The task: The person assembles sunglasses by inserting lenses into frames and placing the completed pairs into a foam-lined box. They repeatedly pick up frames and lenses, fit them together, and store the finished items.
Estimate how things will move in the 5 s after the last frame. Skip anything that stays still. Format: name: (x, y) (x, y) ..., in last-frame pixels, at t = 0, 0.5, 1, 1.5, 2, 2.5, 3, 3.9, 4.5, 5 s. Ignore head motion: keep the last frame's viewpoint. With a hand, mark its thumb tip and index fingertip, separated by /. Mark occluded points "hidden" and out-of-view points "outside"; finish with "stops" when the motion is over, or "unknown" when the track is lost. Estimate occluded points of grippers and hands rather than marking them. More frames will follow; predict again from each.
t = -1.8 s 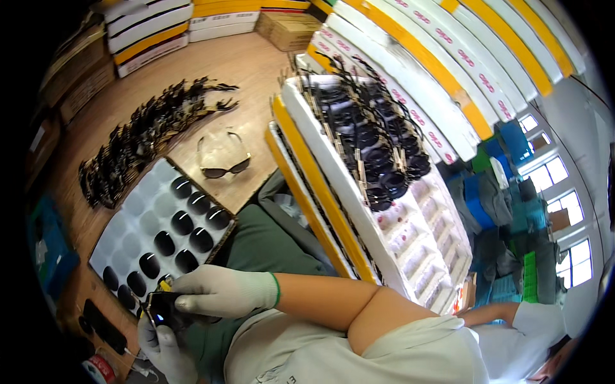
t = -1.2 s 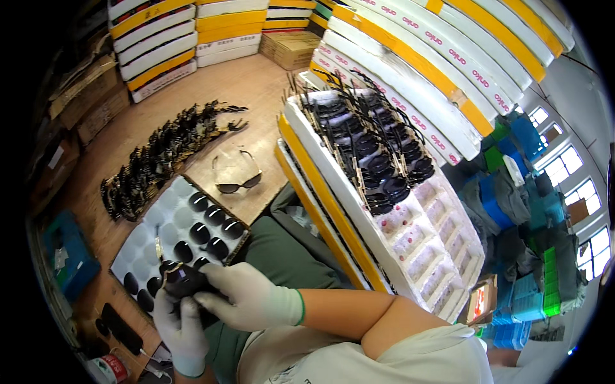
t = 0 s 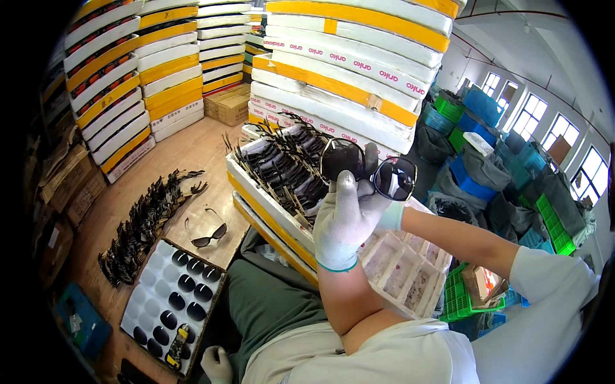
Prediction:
black and gold sunglasses: (370, 170) (376, 169) (224, 227) (209, 233) (211, 235) (205, 234) stops
black and gold sunglasses frame: hidden hidden hidden hidden (105, 270) (105, 276) (101, 314) (180, 342) (169, 343) (167, 340)
dark tinted lens: (140, 335) (140, 335) (140, 335) (140, 335) (140, 335) (140, 335) (140, 336) (175, 342) (167, 347) (165, 343)
left hand: (222, 349)/(219, 347) (224, 348)/(220, 345) (225, 350)/(223, 350) (225, 345)/(225, 346) (105, 279)/(103, 284) (108, 270)/(113, 282) (105, 321)/(101, 314) (180, 358)/(184, 344) (174, 362)/(175, 354) (173, 356)/(171, 343)
right hand: (346, 179)/(395, 159) (356, 177)/(399, 154) (226, 242)/(223, 229) (221, 237)/(216, 232) (221, 245)/(218, 238) (163, 300)/(155, 292) (147, 340)/(145, 333) (179, 332)/(188, 341) (175, 337)/(187, 341) (183, 346)/(183, 340)

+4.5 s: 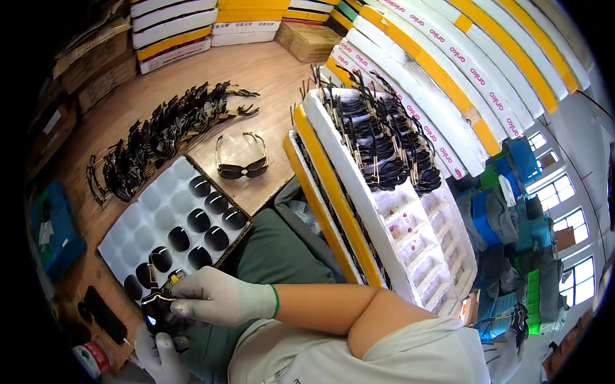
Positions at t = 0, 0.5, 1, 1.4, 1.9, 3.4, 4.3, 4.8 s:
black and gold sunglasses frame: (163, 309) (164, 308) (187, 258) (240, 146) (195, 219) (178, 277) (242, 171) (237, 169)
dark tinted lens: (160, 313) (161, 311) (185, 258) (237, 161) (204, 231) hidden hidden hidden
dark tinted lens: (199, 186) (199, 186) (199, 186) (203, 187) (188, 223) (180, 278) (234, 172) (229, 170)
left hand: (165, 334)/(165, 317) (169, 331)/(165, 308) (192, 282)/(180, 260) (208, 196)/(191, 185) (181, 232)/(178, 226) (167, 290)/(172, 293) (185, 241)/(179, 218) (187, 288)/(183, 271)
right hand: (177, 307)/(188, 309) (187, 321)/(186, 310) (194, 256)/(191, 222) (242, 176)/(244, 146) (207, 241)/(200, 222) (195, 290)/(197, 294) (253, 180)/(245, 155) (245, 179)/(241, 156)

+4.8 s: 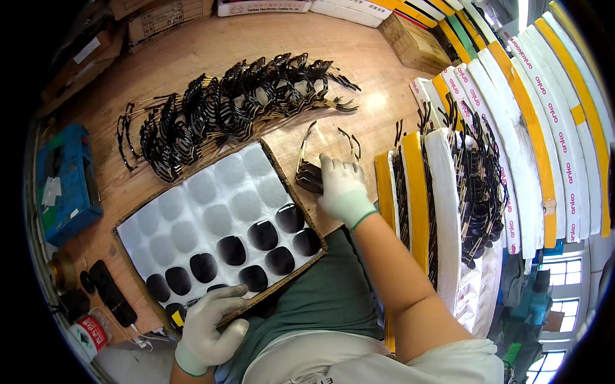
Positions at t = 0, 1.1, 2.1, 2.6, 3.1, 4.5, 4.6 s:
black and gold sunglasses: (315, 178) (462, 279) hidden hidden hidden hidden hidden
black and gold sunglasses: (313, 185) (461, 284) hidden hidden hidden hidden hidden
black and gold sunglasses frame: (317, 171) (456, 269) hidden hidden hidden hidden hidden
black and gold sunglasses frame: (123, 138) (123, 138) (120, 141) (142, 282) (254, 369) outside outside
dark tinted lens: (203, 267) (203, 267) (203, 268) (244, 326) (246, 364) (267, 383) (265, 383)
left hand: (244, 325)/(240, 303) (262, 347)/(264, 328) (131, 139)/(129, 147) (154, 306)/(146, 292) (241, 365)/(238, 337) outside/(255, 366) outside/(253, 367)
right hand: (325, 189)/(328, 160) (458, 282)/(463, 267) (210, 279)/(213, 257) (246, 336)/(229, 313) (280, 370)/(266, 359) (294, 371)/(289, 361) (292, 371)/(288, 361)

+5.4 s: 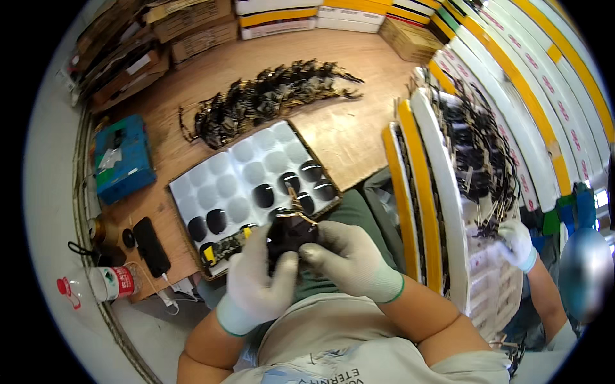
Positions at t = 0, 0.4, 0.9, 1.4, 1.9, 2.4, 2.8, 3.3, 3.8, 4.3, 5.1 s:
black and gold sunglasses frame: (291, 236) (295, 240) (295, 257) (290, 247) (308, 194) (309, 188) (296, 213) (277, 242) (275, 241) (278, 253) (278, 255)
dark tinted lens: (291, 236) (297, 235) (312, 254) (305, 242) (316, 208) (313, 203) (301, 225) hidden hidden hidden hidden
dark tinted lens: (263, 196) (263, 196) (263, 196) (263, 196) (263, 196) (259, 202) (230, 215) (249, 242) (271, 244) (282, 257) (284, 260)
left hand: (291, 257)/(281, 225) (301, 272)/(291, 219) (292, 279)/(287, 258) (282, 265)/(280, 252) (256, 192)/(244, 184) (261, 200)/(248, 197) (228, 214)/(217, 212) (232, 233)/(236, 227) (254, 248)/(246, 235) (251, 258)/(268, 241) (263, 266)/(270, 257)
right hand: (306, 251)/(298, 248) (309, 251)/(303, 250) (309, 282)/(310, 267) (308, 271)/(319, 254) (318, 219)/(312, 201) (318, 212)/(298, 189) (303, 239)/(290, 198) (296, 249)/(289, 239) (290, 261)/(277, 251) (293, 266)/(283, 268) (301, 268)/(288, 270)

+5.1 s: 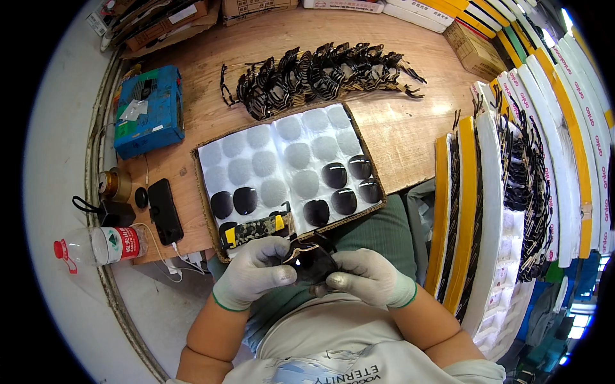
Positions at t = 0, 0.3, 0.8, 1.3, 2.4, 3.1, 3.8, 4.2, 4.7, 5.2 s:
black and gold sunglasses frame: (309, 260) (305, 267) (288, 245) (335, 186) (445, 292) (417, 286) (289, 250) (372, 182) (385, 146) (388, 152)
black and gold sunglasses frame: (226, 85) (226, 85) (226, 85) (226, 85) (226, 85) (226, 85) (226, 85) (226, 85) (226, 82) (171, 189)
dark tinted lens: (312, 263) (308, 269) (284, 248) (332, 187) (448, 297) (426, 263) hidden hidden hidden hidden
left hand: (292, 272)/(299, 259) (287, 280)/(293, 265) (255, 248)/(267, 233) (293, 171)/(304, 170) (421, 292)/(427, 262) (391, 275)/(398, 248) (275, 273)/(293, 245) (231, 216)/(227, 200) (230, 92)/(225, 97) (185, 197)/(174, 186)
right hand: (331, 279)/(316, 277) (328, 282)/(313, 281) (305, 263)/(298, 265) (351, 214)/(348, 214) (422, 311)/(425, 298) (392, 320)/(412, 291) (312, 275)/(306, 242) (376, 209)/(372, 193) (374, 164)/(379, 149) (251, 215)/(261, 193)

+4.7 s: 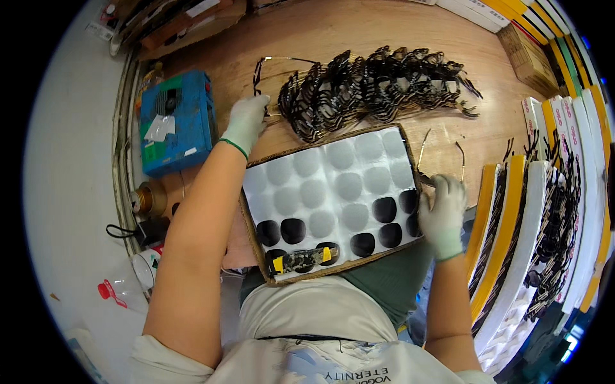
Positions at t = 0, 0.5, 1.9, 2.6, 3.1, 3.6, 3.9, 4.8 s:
black and gold sunglasses frame: (260, 88) (211, 266) (346, 313) (375, 328) (362, 331) (355, 333) (368, 335) (454, 274)
dark tinted lens: (292, 230) (289, 227) (356, 303) (366, 312) (354, 315) (348, 315) (359, 313) (437, 293)
left hand: (266, 99)/(261, 103) (238, 257)/(223, 243) (272, 280)/(263, 255) (347, 326)/(346, 319) (336, 326)/(337, 324) (331, 326)/(331, 322) (340, 323)/(341, 309) (380, 211)/(364, 192)
right hand: (422, 195)/(428, 180) (296, 238)/(306, 217) (365, 308)/(359, 303) (384, 313)/(364, 306) (370, 315)/(361, 316) (363, 312)/(356, 319) (367, 321)/(359, 314) (426, 306)/(440, 272)

